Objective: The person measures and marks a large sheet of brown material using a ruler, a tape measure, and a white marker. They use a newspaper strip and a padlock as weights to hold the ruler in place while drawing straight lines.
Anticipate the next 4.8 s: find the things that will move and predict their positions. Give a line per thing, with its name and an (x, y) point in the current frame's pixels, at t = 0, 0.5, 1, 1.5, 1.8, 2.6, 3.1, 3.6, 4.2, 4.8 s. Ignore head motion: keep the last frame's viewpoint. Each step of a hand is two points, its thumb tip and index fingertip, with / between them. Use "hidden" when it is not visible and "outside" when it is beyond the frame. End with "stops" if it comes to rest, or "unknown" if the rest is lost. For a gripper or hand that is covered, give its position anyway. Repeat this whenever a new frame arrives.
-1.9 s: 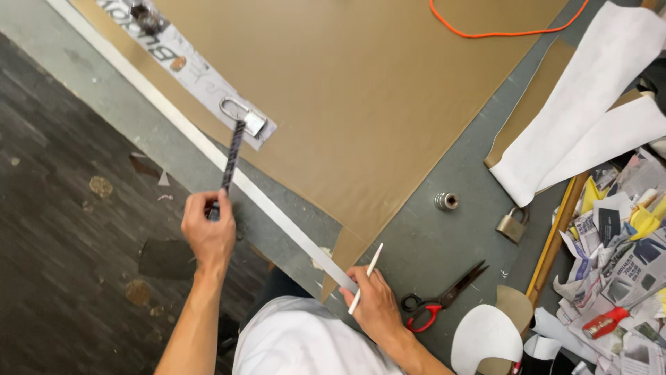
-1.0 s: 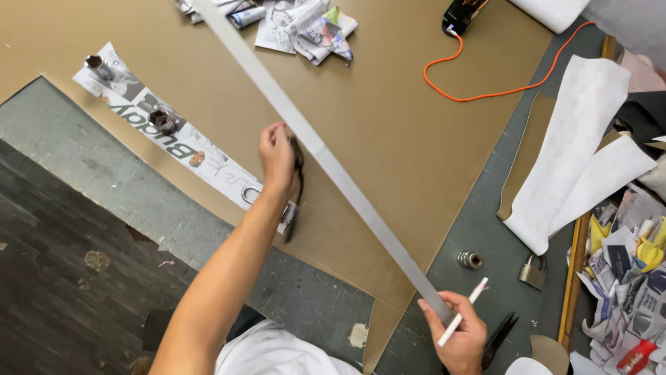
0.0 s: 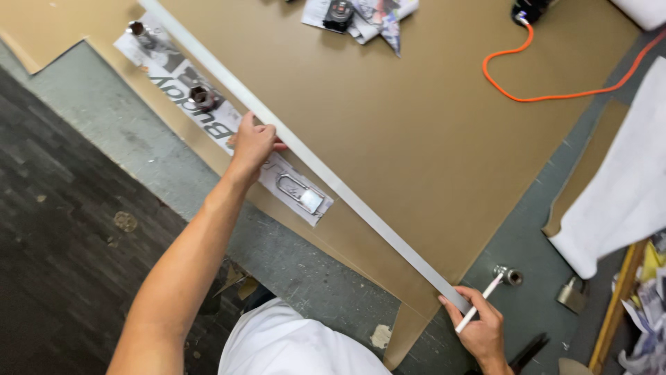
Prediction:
long metal ruler: (286, 139) (300, 139) (309, 145) (315, 150) (315, 151) (307, 145) (304, 145) (303, 146) stops
white marking pencil: (480, 302) (494, 306) (498, 308) (497, 308) (497, 307) (493, 312) (491, 311) (490, 311) (495, 309) (496, 305)
left hand: (273, 126)/(272, 111) (300, 157)/(312, 141) (307, 153)/(314, 142) (309, 154)/(314, 145) (308, 156)/(313, 146) (308, 155)/(314, 145) (304, 152)/(313, 145) stops
right hand: (443, 300)/(456, 288) (463, 295)/(472, 285) (470, 293)/(476, 285) (473, 291)/(475, 283) (474, 292)/(475, 283) (471, 295)/(471, 287) (469, 295)/(470, 287) (467, 294)/(468, 287) (471, 293)/(472, 284) (472, 287)/(473, 280)

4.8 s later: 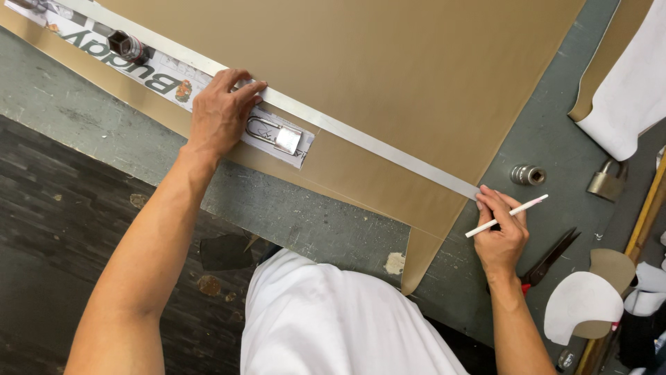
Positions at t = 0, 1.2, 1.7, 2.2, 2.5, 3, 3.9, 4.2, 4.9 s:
long metal ruler: (255, 90) (264, 97) (248, 98) (249, 99) (245, 98) (240, 91) (665, 118) outside (659, 110)
white marking pencil: (507, 216) (506, 227) (406, 191) (305, 149) (449, 213) (477, 192) (564, 327) (541, 319) (562, 233)
left hand: (259, 96)/(263, 84) (276, 100)/(261, 92) (279, 110)/(251, 87) (278, 112)/(256, 91) (276, 110)/(255, 89) (280, 106)/(260, 89) (430, 164)/(443, 135) (515, 210)/(522, 167) (482, 237)/(497, 219)
right hand: (479, 201)/(479, 194) (500, 214)/(504, 191) (394, 188)/(393, 173) (301, 148)/(293, 136) (437, 209)/(435, 195) (443, 199)/(456, 177) (536, 294)/(546, 296) (521, 286)/(527, 285) (544, 247)/(550, 234)

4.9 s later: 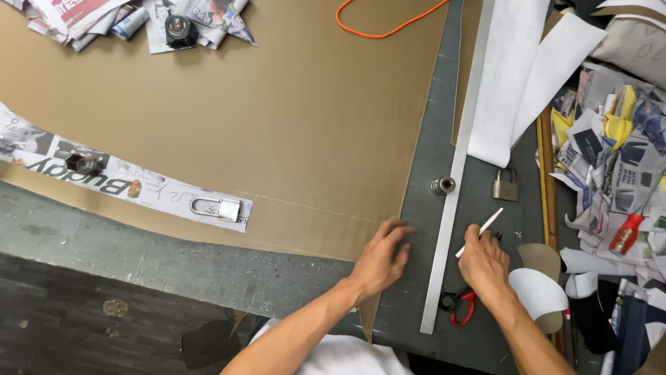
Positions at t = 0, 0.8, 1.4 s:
red and black scissors: (468, 288) (468, 288) (489, 297)
left hand: (405, 248)/(412, 231) (377, 297)/(368, 281) (376, 307)/(370, 298)
right hand: (472, 248)/(472, 235) (461, 284)/(468, 267) (495, 332)/(499, 296)

